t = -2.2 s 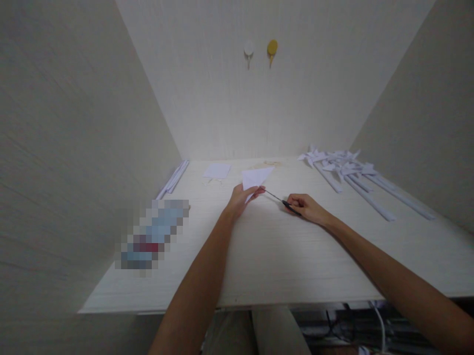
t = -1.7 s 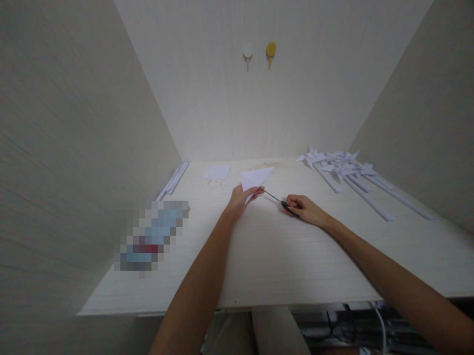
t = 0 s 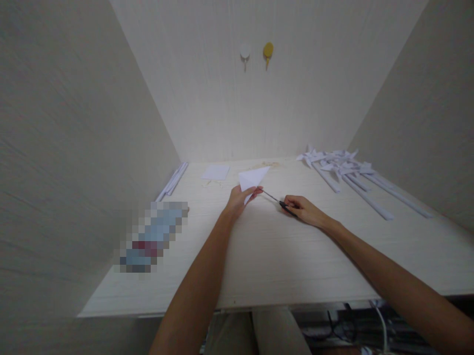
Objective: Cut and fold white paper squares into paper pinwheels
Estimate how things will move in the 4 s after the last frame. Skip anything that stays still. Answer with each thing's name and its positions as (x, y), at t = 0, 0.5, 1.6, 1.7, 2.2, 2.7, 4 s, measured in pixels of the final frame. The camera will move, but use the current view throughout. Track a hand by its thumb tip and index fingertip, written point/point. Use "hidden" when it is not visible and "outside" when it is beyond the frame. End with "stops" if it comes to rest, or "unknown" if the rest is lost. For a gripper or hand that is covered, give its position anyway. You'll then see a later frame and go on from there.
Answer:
creased white paper square: (253, 178) (250, 179) (248, 179) (248, 179) (248, 178) (256, 183) (263, 188)
black-handled scissors: (281, 202) (283, 200) (301, 189) stops
left hand: (257, 188)/(258, 185) (254, 187)/(254, 183) (253, 187)/(252, 184) (253, 187)/(252, 185) (254, 188)/(254, 186) (256, 193)/(262, 195) (257, 181)/(266, 190)
right hand: (281, 208)/(290, 211) (286, 207)/(293, 208) (305, 192)/(307, 190) (305, 191)/(307, 190) (305, 191)/(304, 190) (273, 179)/(267, 186) (274, 185)/(272, 181)

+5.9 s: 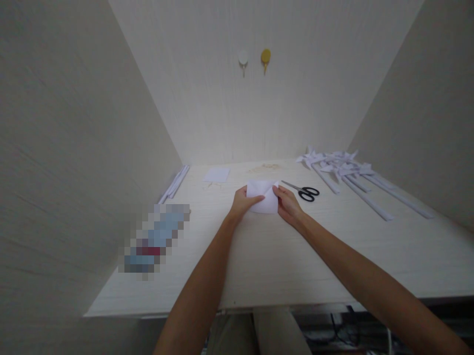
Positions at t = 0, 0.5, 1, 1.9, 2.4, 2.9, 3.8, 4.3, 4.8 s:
creased white paper square: (263, 196) (261, 195) (262, 195) (264, 187) (263, 188) (251, 181) (242, 178) (240, 177) (237, 175)
black-handled scissors: (301, 190) (301, 190) (301, 190) (301, 190) (301, 190) (300, 189) (290, 192) (287, 199) (281, 185)
left hand: (266, 197)/(261, 190) (264, 196)/(257, 188) (263, 195)/(257, 189) (256, 187)/(255, 185) (262, 192)/(260, 183) (250, 186)/(248, 180) (243, 183)/(238, 176) (242, 181)/(240, 180) (245, 184)/(242, 181)
right hand: (272, 187)/(271, 188) (272, 187)/(270, 187) (267, 191)/(268, 189) (272, 186)/(271, 185) (274, 184)/(275, 188) (304, 189)/(304, 191) (295, 195)/(295, 194) (296, 204)/(297, 200) (282, 194)/(283, 188)

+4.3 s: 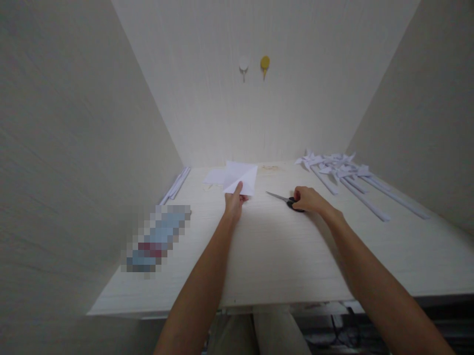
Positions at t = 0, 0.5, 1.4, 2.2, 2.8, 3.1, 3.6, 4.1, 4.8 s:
black-handled scissors: (287, 200) (280, 186) (268, 194) (266, 196) stops
right hand: (295, 205)/(296, 201) (282, 195)/(283, 189) (271, 199)/(269, 197) (270, 201)/(267, 200) stops

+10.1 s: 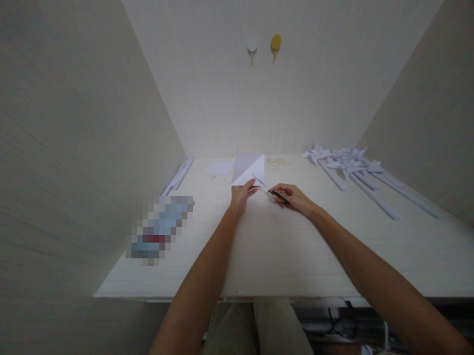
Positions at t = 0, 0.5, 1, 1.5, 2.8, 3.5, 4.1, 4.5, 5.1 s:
creased white paper square: (249, 170) (249, 170) (249, 169) (249, 171) (253, 173) (250, 173) (241, 171) (234, 171) (241, 170)
left hand: (255, 180)/(251, 175) (254, 180)/(251, 175) (255, 180)/(251, 175) (247, 177)/(244, 176) (251, 179)/(248, 177) (247, 178)/(246, 178) (236, 176)/(237, 185) (230, 175)/(236, 181) (234, 173)/(242, 184)

